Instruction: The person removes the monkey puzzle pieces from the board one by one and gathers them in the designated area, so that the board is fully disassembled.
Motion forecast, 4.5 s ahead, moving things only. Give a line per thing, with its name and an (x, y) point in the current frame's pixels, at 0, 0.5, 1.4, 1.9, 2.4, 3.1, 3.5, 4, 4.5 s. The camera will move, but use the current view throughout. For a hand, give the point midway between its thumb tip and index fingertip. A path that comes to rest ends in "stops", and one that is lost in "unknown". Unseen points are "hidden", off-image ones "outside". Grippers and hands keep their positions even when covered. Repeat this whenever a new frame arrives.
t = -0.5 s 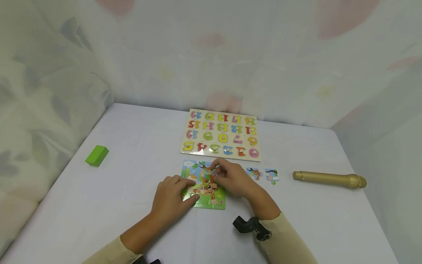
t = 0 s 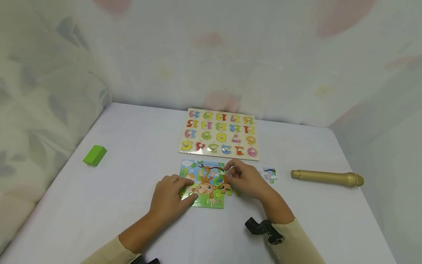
monkey face center puzzle piece: (225, 187) (241, 191) (255, 196) stops
left hand: (190, 191) (190, 190) (190, 191) (190, 191) (190, 190) (197, 192) (202, 195) stops
right hand: (222, 176) (241, 180) (253, 187) (250, 188) (250, 185) (238, 178) (214, 178) (207, 184) (207, 182)

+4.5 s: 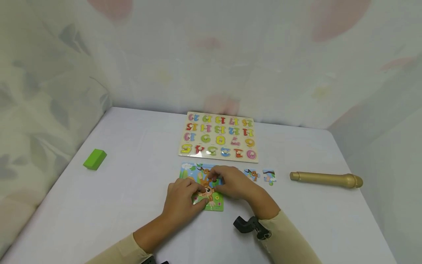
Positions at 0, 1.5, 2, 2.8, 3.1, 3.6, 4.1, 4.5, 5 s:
monkey ear and trees puzzle piece: (212, 185) (242, 188) (260, 192) (271, 193) stops
left hand: (201, 198) (201, 198) (201, 198) (201, 198) (201, 198) (201, 198) (197, 196) (182, 197) (177, 198)
right hand: (206, 184) (241, 184) (260, 187) (268, 189) (268, 188) (267, 190) (267, 188) (246, 185) (203, 186)

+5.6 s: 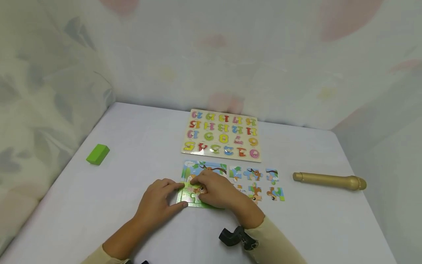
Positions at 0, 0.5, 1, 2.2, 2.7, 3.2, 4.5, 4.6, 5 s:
green corner puzzle piece with two flowers: (187, 195) (187, 195) (187, 194) (189, 192) (199, 182) (220, 187) (237, 215) stops
right hand: (190, 191) (190, 191) (190, 190) (185, 183) (194, 173) (218, 179) (231, 207) (231, 208) (230, 203)

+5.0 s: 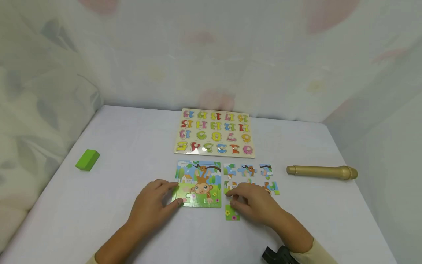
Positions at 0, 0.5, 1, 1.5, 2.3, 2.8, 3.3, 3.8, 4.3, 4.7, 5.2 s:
green edge puzzle piece with pink flower: (197, 198) (197, 198) (197, 198) (196, 197) (195, 197) (196, 196) (197, 196) (200, 194) (220, 192) (240, 197) (252, 206)
right hand: (225, 201) (206, 190) (194, 192) (192, 195) (194, 194) (195, 195) (194, 195) (198, 191) (221, 191) (240, 196) (251, 205)

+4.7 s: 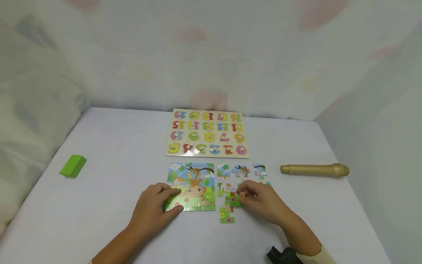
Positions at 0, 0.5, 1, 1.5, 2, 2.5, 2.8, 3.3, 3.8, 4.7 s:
green edge puzzle piece with pink flower: (235, 199) (247, 208) (246, 211) (246, 213) (246, 218) stops
green corner puzzle piece with monkey arm: (206, 201) (206, 201) (206, 201) (206, 201) (206, 201) (206, 201) (206, 201) (206, 198) (206, 197) (232, 195)
right hand: (234, 199) (245, 206) (245, 210) (244, 207) (227, 199) (204, 194) (198, 198) (199, 198) (200, 194) (230, 190)

